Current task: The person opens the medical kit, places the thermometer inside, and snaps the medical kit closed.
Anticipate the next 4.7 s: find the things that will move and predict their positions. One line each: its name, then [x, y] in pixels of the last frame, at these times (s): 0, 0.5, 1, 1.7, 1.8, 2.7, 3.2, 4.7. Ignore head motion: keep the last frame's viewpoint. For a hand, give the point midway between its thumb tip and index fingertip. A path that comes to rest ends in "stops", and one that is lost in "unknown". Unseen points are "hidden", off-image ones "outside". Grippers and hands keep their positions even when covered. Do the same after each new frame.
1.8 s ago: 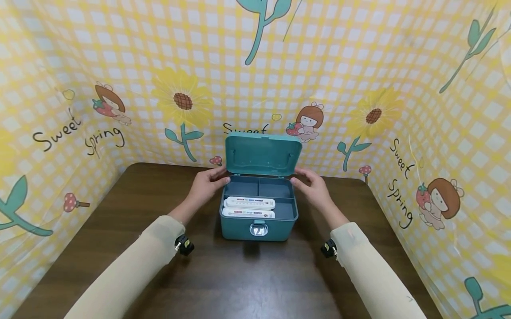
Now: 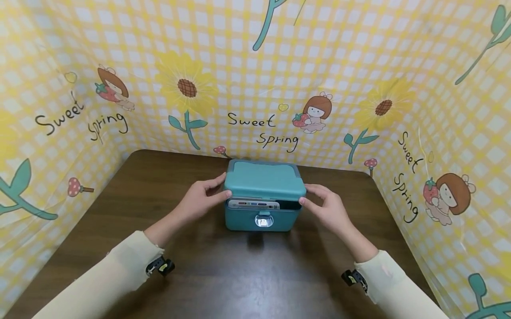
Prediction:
left hand: [222, 182] [223, 186] [225, 184] [226, 186] [227, 186] [230, 188] stops
right hand: [291, 191] [290, 195] [289, 192] [289, 192] [289, 193] [290, 198] [260, 209] [259, 197]

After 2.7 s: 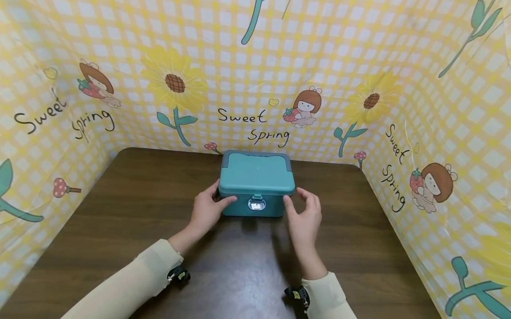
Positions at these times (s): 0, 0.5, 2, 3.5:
right hand: [282, 192] [252, 205] [251, 192] [252, 195]

